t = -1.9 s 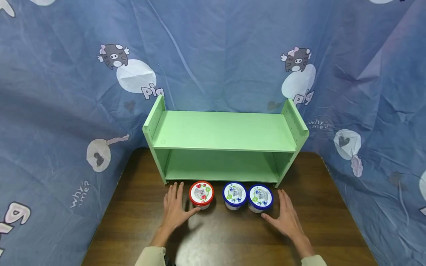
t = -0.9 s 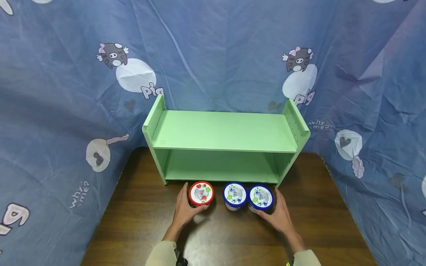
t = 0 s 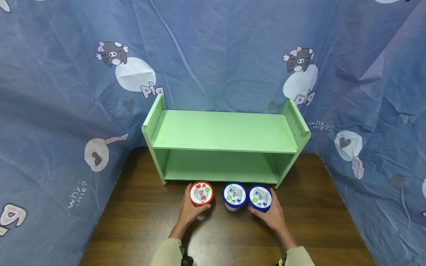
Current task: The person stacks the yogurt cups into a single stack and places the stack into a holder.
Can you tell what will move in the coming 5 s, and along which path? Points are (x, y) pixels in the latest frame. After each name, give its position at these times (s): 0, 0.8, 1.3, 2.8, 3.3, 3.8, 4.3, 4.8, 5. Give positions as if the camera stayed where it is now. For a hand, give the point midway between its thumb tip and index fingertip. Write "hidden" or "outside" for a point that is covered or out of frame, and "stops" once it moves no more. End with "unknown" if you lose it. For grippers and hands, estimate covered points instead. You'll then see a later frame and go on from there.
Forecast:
yogurt cup with blue lid: (260, 199) (262, 198) (263, 197) (259, 185) (253, 182) (246, 183) (241, 184) (239, 186) (239, 186)
right hand: (258, 196) (259, 194) (260, 193) (257, 182) (251, 178) (245, 178) (240, 180) stops

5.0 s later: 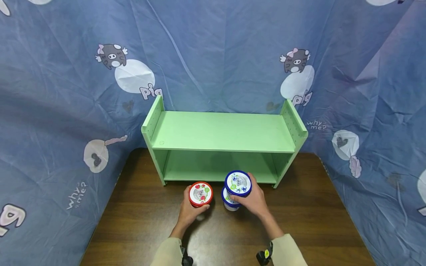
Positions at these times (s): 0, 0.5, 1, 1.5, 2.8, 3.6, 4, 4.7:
yogurt cup with red lid: (200, 196) (200, 196) (201, 196) (201, 195) (208, 183) (216, 173) (224, 172) (234, 173)
left hand: (199, 192) (199, 192) (199, 193) (199, 192) (206, 179) (215, 170) (223, 168) (232, 168)

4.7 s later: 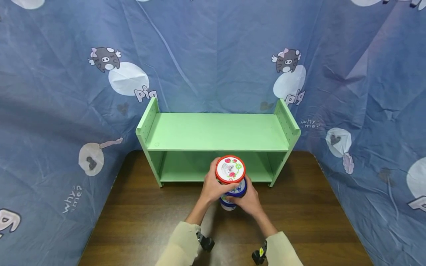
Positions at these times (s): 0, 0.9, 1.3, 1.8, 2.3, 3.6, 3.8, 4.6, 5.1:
left hand: (227, 168) (230, 168) (229, 168) (226, 167) (215, 165) (171, 155) (164, 153) (150, 148) (149, 144)
right hand: (231, 182) (231, 183) (231, 182) (231, 182) (235, 184) (233, 192) (233, 192) (230, 194) (229, 194)

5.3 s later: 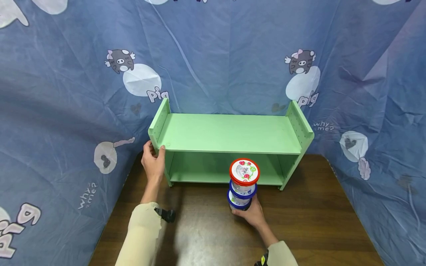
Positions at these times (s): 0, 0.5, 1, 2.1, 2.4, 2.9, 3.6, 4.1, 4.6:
yogurt cup with red lid: (244, 176) (244, 176) (244, 176) (248, 174) (249, 173) (248, 168) (247, 156) (246, 143) (248, 128)
yogurt cup with blue lid: (243, 191) (243, 191) (243, 192) (246, 192) (247, 192) (246, 187) (246, 179) (244, 167) (245, 155)
yogurt cup with blue lid: (239, 203) (239, 204) (240, 204) (242, 204) (243, 205) (242, 201) (240, 193) (239, 184) (240, 173)

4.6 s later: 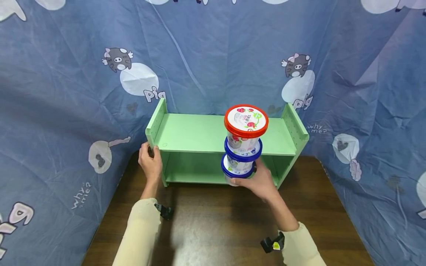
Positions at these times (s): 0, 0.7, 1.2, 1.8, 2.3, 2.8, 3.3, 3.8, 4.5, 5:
yogurt cup with red lid: (245, 129) (251, 103) (246, 96) (241, 88) (234, 84) (232, 86) stops
yogurt cup with blue lid: (242, 155) (246, 132) (242, 125) (238, 116) (232, 112) stops
yogurt cup with blue lid: (238, 173) (238, 153) (235, 145) (231, 137) (228, 134) stops
right hand: (237, 164) (239, 144) unknown

